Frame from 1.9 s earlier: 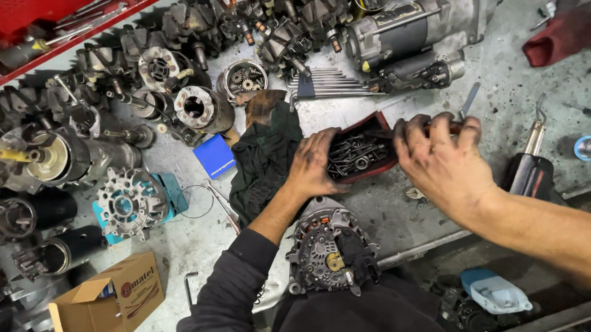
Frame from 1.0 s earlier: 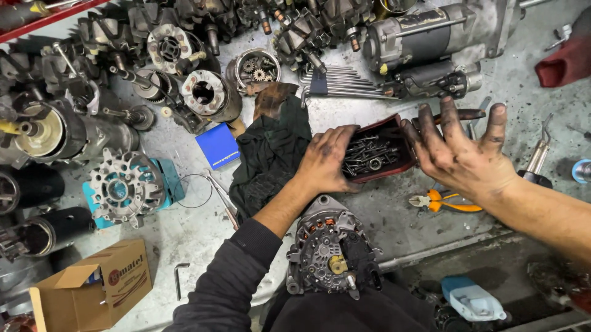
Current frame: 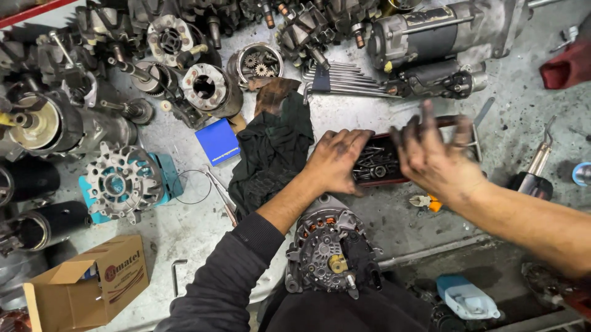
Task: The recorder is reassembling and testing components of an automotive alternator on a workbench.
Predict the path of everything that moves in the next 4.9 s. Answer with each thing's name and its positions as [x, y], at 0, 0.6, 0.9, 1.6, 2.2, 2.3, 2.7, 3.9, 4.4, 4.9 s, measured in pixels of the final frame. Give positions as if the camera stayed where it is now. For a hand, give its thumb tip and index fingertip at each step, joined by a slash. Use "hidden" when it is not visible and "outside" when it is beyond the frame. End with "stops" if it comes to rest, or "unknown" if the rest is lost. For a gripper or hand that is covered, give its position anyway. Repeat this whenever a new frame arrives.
dark red bin of screws: [379, 160] [377, 160] [377, 164] [372, 171] stops
needle-nose pliers with dirty orange grips: [443, 122] [446, 144] [455, 187] [456, 238] [404, 181] stops
alternator with black regulator: [331, 251] [331, 251] [331, 251] [331, 251] [331, 251] [331, 251] [344, 248] [343, 240] stops
small screw: hidden hidden hidden [396, 214] [369, 268] [361, 287] hidden hidden hidden [334, 242]
left hand: [359, 197]/[368, 130] [358, 197]/[366, 131] [378, 197]/[392, 145] [396, 232]/[398, 210] [353, 287]/[353, 269] [351, 300]/[350, 284] [343, 304]/[330, 266] [304, 246]/[297, 237] [314, 255]/[308, 246] [330, 256]/[327, 244]
right hand: [419, 148]/[399, 120] [472, 169]/[438, 139] [457, 211]/[451, 180] [462, 267]/[447, 226] [388, 280]/[385, 254] [372, 295]/[372, 272] [378, 273]/[381, 256] [360, 263]/[359, 235] [360, 263]/[357, 234] [352, 250]/[357, 231]

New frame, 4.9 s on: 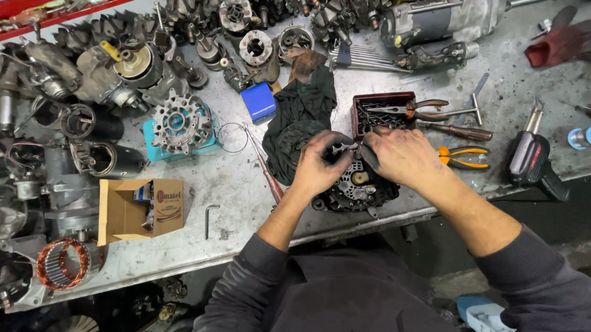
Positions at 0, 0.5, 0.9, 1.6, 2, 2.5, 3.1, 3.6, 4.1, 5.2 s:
brown-handled screwdriver: [456, 130] [456, 130] [456, 130] [451, 134] [477, 143] [506, 161] [503, 171] [494, 177] [501, 176] [415, 114]
small screw: [354, 147] hidden hidden hidden hidden hidden hidden hidden [369, 150] [367, 154]
left hand: [350, 155]/[348, 143] [360, 166]/[361, 152] [360, 167]/[360, 153] [357, 168]/[362, 154] [359, 158]/[359, 148] [365, 161]/[364, 151] [364, 164]/[367, 154] [360, 162]/[367, 149] stops
right hand: [368, 156]/[373, 142] [436, 133]/[446, 125] [459, 138]/[471, 135] [470, 151]/[466, 131] [482, 152]/[497, 141] [515, 178]/[537, 175] [511, 186]/[536, 180] [503, 191]/[526, 182] [503, 187]/[533, 179] [432, 94]/[418, 81]

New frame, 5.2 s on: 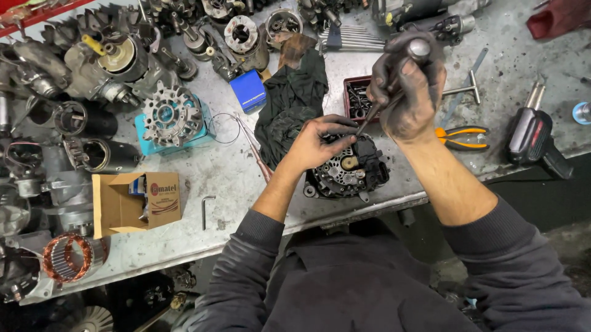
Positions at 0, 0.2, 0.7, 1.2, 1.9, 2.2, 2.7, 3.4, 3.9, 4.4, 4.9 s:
brown-handled screwdriver: [392, 88] [388, 86] [383, 86] [394, 102] [391, 100] [398, 98] [403, 99] [401, 108] [406, 109] [388, 114] [391, 113]
left hand: [353, 142]/[355, 130] [350, 140]/[354, 129] [393, 125]/[377, 64] [399, 128]/[404, 76] [417, 126]/[407, 64] [419, 124]/[413, 58] [406, 126]/[418, 75] [413, 130]/[414, 72] [404, 138]/[420, 89] [401, 140]/[398, 96] [391, 142]/[401, 110]
right hand: [409, 64]/[396, 53] [380, 99]/[383, 68] [374, 122]/[379, 96] [370, 150]/[371, 128] [377, 136]/[382, 122] [378, 133]/[384, 119] [380, 143]/[384, 117] [378, 145]/[386, 125] [396, 153]/[405, 111] [417, 116]/[419, 87] [423, 112]/[414, 82]

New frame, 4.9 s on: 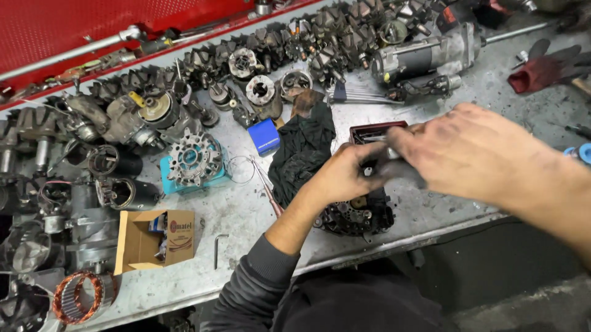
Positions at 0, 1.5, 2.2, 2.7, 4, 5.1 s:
brown-handled screwdriver: [383, 157] [375, 142] [432, 138] [459, 119] hidden [458, 132]
alternator with black regulator: [355, 208] [360, 196] [360, 195] [377, 208] stops
dark green rag: [301, 150] [301, 150] [301, 150] [301, 150] [496, 163] [518, 188]
left hand: [386, 182]/[393, 155] [359, 235]/[343, 172] [354, 234]/[334, 174] [305, 190]/[301, 181] [490, 167]/[434, 123] [494, 202]/[493, 184]
right hand: [408, 156]/[400, 131] [385, 131]/[374, 138] [451, 107]/[450, 118] [496, 108]/[489, 111] [403, 163]/[393, 131] [576, 129]/[565, 113]

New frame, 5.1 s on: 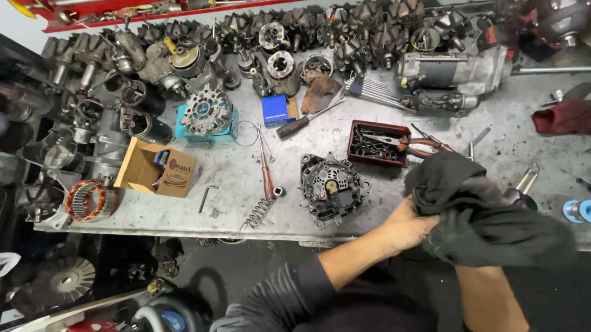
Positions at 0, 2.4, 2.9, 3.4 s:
dark green rag: [480, 214] hidden hidden [468, 166]
small black part: hidden hidden [302, 234] [298, 196]

